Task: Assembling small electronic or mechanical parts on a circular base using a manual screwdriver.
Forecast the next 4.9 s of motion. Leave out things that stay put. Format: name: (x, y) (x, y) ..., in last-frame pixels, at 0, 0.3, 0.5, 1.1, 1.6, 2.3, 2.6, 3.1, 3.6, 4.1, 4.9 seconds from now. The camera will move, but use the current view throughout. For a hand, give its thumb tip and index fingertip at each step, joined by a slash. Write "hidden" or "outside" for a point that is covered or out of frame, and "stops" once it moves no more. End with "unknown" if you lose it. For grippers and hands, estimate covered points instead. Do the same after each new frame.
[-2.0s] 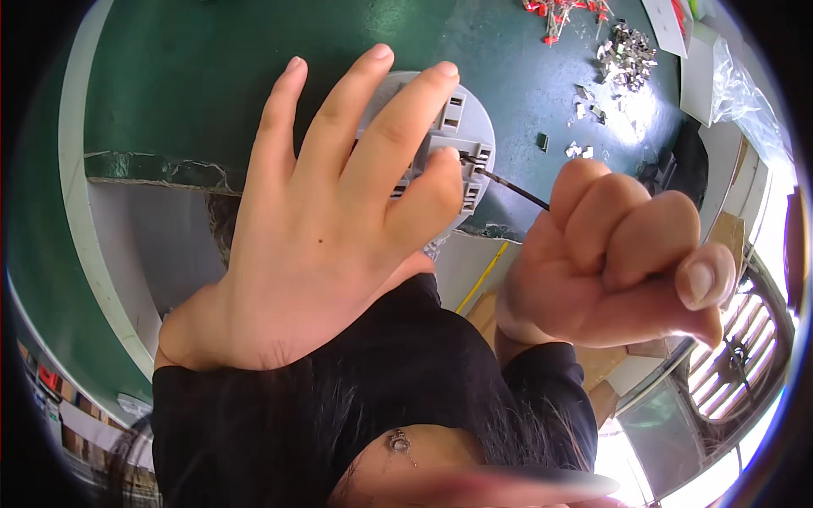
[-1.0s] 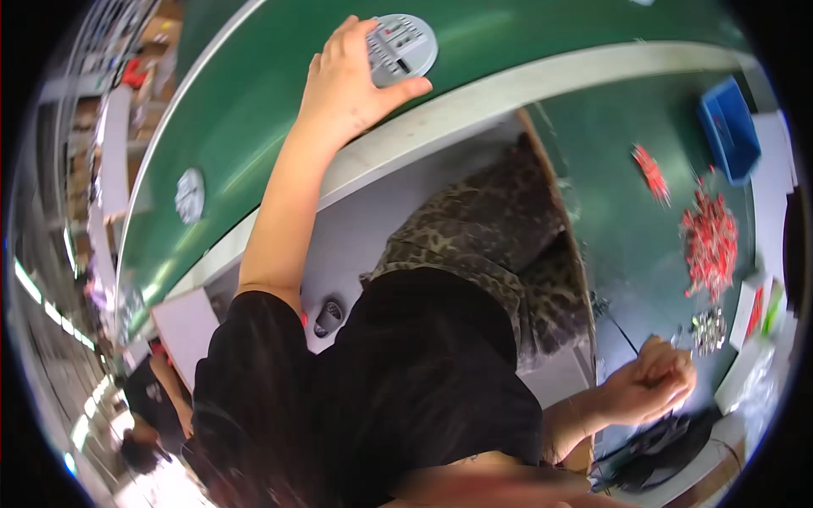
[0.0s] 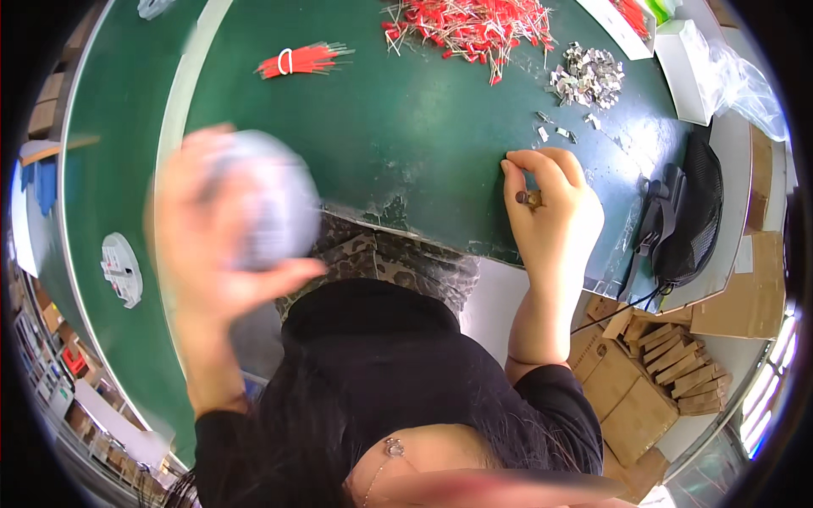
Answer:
thin manual screwdriver: (530, 198) (576, 228) (583, 230) (596, 257) (499, 269) (529, 254) (528, 251) (517, 235) (512, 235) (482, 226) (567, 214)
round gray plastic base: (254, 201) (421, 167) (421, 167) (421, 167) (421, 167) (422, 169) (423, 167) (426, 166) (430, 164) (426, 167) (413, 182)
small red component with metal leads: hidden hidden hidden (505, 61) (439, 185) (446, 171) (444, 167) (447, 166) (452, 170) (443, 173) (430, 176)
small metal clip: hidden (556, 166) (570, 167) hidden hidden hidden (486, 193) (479, 179) (473, 179) hidden hidden
left hand: (295, 254)/(247, 166) (466, 169)/(495, 106) (496, 82)/(516, 67) (485, 78)/(507, 45) (408, 177)/(419, 166) (405, 171)/(428, 160) (408, 167)/(418, 157) (409, 167)/(410, 161) (408, 167)/(412, 161) (403, 172)/(407, 165) (389, 175)/(396, 171)
right hand: (527, 164)/(529, 160) (560, 171)/(570, 165) (568, 177)/(581, 167) (592, 193)/(600, 173) (475, 213)/(475, 195) (502, 199)/(505, 186) (494, 197)/(499, 183) (490, 189)/(493, 176) (486, 192)/(485, 170) (493, 196)/(468, 172) (543, 180)/(539, 160)

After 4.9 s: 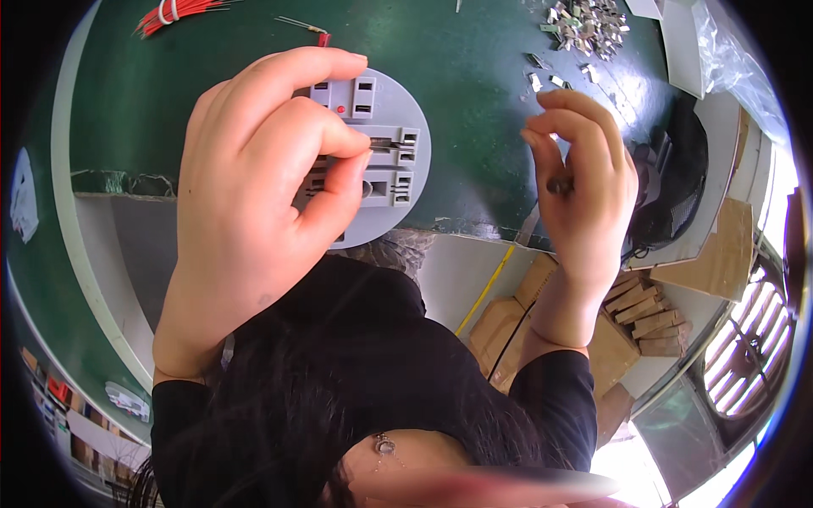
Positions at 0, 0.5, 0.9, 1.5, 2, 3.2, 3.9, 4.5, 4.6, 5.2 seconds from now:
thin manual screwdriver: (560, 185) (479, 240) (496, 234) (498, 224) (494, 226) (489, 196) (462, 122) (558, 177) (592, 205) (625, 166)
round gray plastic base: (356, 156) (365, 155) (365, 152) (373, 151) (381, 153) (354, 163) (376, 132) hidden (30, 206) (30, 206)
small red component with metal leads: (380, 144) (392, 146) (399, 147) (404, 147) (410, 149) (397, 133) (421, 123) hidden hidden hidden
left hand: (321, 146)/(330, 143) (342, 151)/(347, 147) (347, 151)/(352, 145) (352, 152)/(353, 145) (352, 154)/(356, 146) (350, 143)/(355, 135) (353, 236)/(391, 129) unknown
right hand: (528, 139)/(528, 115) (422, 173)/(417, 153) (437, 172)/(451, 155) (430, 173)/(463, 170) (454, 161)/(464, 154) (715, 389)/(602, 340) (763, 200)/(596, 203) (713, 324)/(645, 306) (689, 351)/(630, 318) (657, 197)/(626, 192)

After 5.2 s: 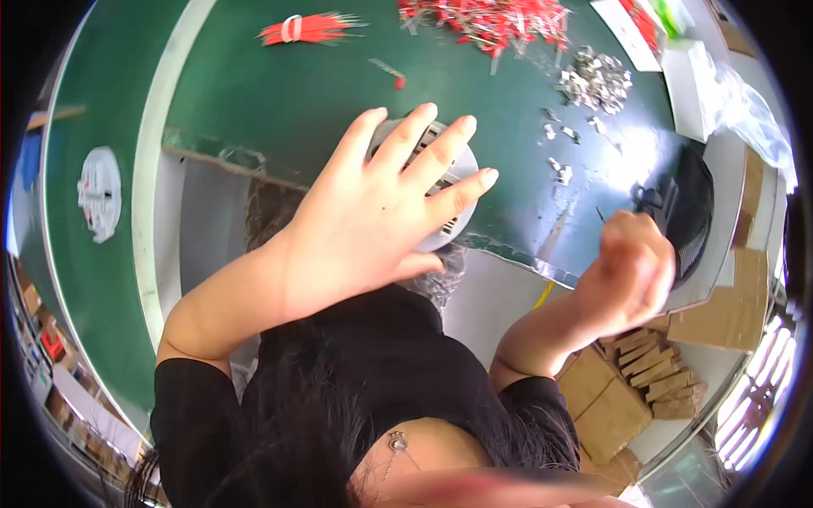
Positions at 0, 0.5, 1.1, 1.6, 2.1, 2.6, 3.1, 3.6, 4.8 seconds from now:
thin manual screwdriver: (603, 220) (585, 214) (499, 246) (543, 260) (538, 222) (533, 203) (525, 203) (511, 200) (514, 220)
round gray plastic base: (422, 185) (439, 177) (439, 177) (449, 150) (458, 138) (449, 129) (440, 128) (433, 122) (433, 165)
small red component with metal leads: (396, 79) (422, 114) (453, 160) (474, 150) (482, 138) (472, 128) (463, 126) hidden (459, 156)
small metal clip: hidden hidden (469, 189) (484, 176) (498, 164) (491, 158) (483, 159) (472, 149) hidden
left hand: (433, 247)/(475, 159) (390, 83)/(415, 63) (417, 164)/(429, 139) (440, 144)/(450, 137) (441, 132)/(452, 121) (428, 127)/(439, 115) (422, 126)/(427, 112) (414, 122)/(417, 109) (422, 152)/(430, 144)
right hand: (630, 243)/(607, 241) (559, 176)/(565, 165) (470, 202)/(481, 183) (509, 209)/(529, 198) (500, 183)/(512, 162) (495, 169)/(505, 147) (489, 171)/(497, 146) (492, 164)/(482, 137) (485, 184)/(492, 169)

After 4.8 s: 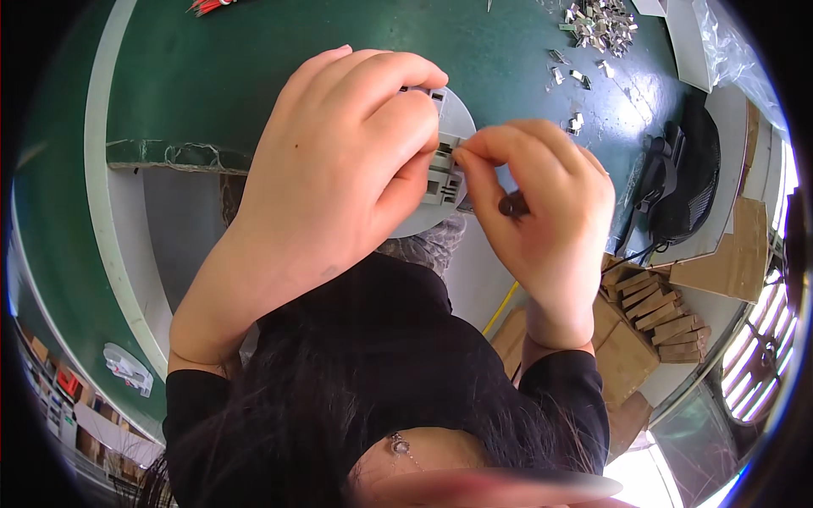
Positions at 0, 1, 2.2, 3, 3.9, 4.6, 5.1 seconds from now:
thin manual screwdriver: (513, 204) (505, 193) (519, 185) (504, 182) (625, 191) (441, 131) (435, 97)
round gray plastic base: (417, 161) (412, 114) (422, 130) (427, 134) (422, 131) (418, 138) (411, 138)
small red component with metal leads: (445, 150) hidden (436, 117) hidden hidden hidden (438, 128)
left hand: (402, 147)/(409, 143) (376, 110)/(384, 100) (383, 124)/(385, 108) (382, 125)/(387, 116) (382, 117)/(385, 114) (384, 152)/(387, 117) (372, 221)/(401, 127)
right hand: (477, 167)/(482, 152) (446, 141)/(444, 105) (456, 153)/(485, 143) (494, 149)/(476, 125) (487, 168)/(470, 149) (640, 367)/(543, 253) (733, 316)/(564, 181)

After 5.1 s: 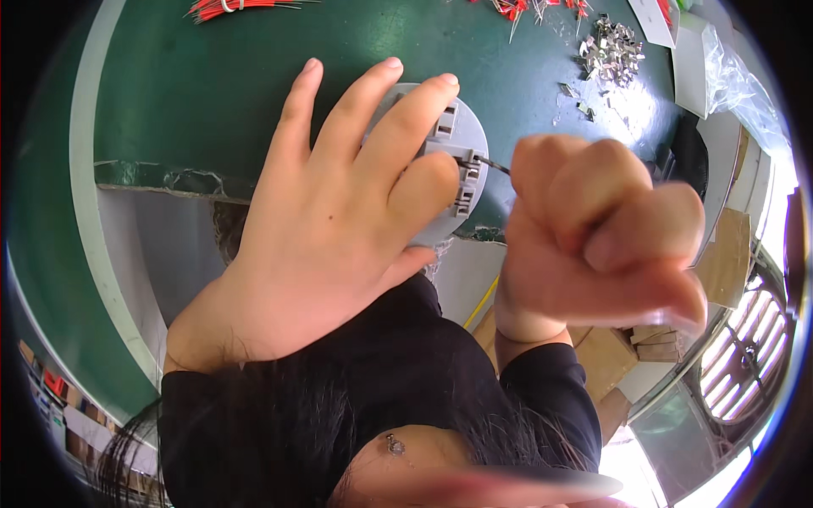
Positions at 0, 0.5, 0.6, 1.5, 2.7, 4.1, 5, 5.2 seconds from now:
thin manual screwdriver: (504, 170) (618, 208) (607, 176) (555, 141) outside (462, 119) (447, 121) (500, 156)
round gray plastic base: (426, 163) (34, 260) (44, 270) (154, 473) stops
banded bundle of red wires: (235, 5) (235, 5) (235, 5) outside outside outside stops
few thin red wires: hidden hidden hidden hidden outside (373, 81) (363, 83) (391, 115)
right hand: (702, 362)/(600, 256) (619, 160)/(612, 154) (587, 130)/(588, 115) (518, 89)/(519, 65) outside (394, 96)/(392, 76) (379, 99)/(387, 76) (395, 139)/(397, 101)

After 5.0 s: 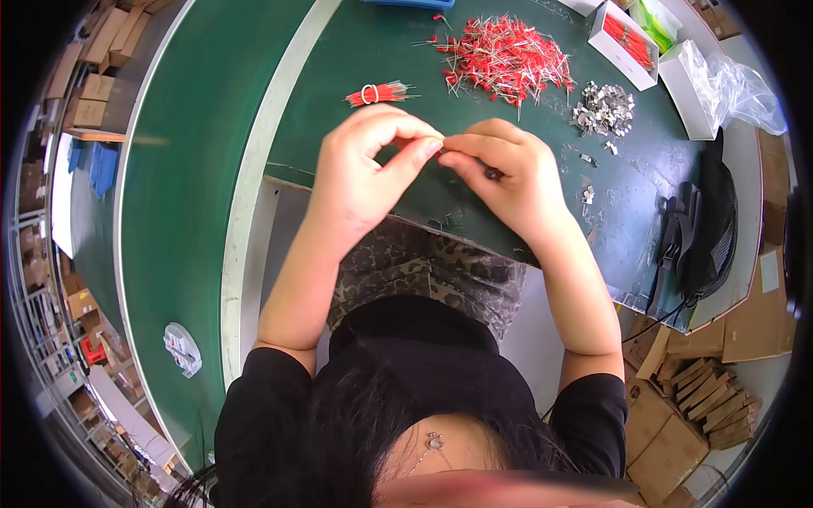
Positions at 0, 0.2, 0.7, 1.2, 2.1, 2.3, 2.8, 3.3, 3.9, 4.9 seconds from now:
thin manual screwdriver: (493, 173) (517, 175) (525, 164) (517, 163) (497, 180) (491, 183) (484, 185) (480, 179) (474, 192) (470, 197)
few thin red wires: (442, 147) (454, 152) (474, 127) (479, 118) (453, 134) (451, 139) (449, 139) (452, 131) (442, 142) (440, 146)
left hand: (436, 142)/(431, 136) (447, 135)/(446, 126) (461, 121)/(471, 109) (458, 102)/(462, 98) (448, 136)/(449, 120) (444, 143)/(449, 126) (442, 150)/(447, 133) (444, 143)/(444, 126) (436, 150)/(438, 138) (434, 151)/(432, 137)
right hand: (452, 160)/(455, 147) (458, 168)/(458, 149) (469, 149)/(468, 138) (474, 134)/(483, 123) (468, 149)/(468, 129) (470, 154)/(466, 132) (465, 156)/(462, 133) (464, 150)/(465, 133) (458, 158)/(460, 140) (457, 159)/(461, 133)

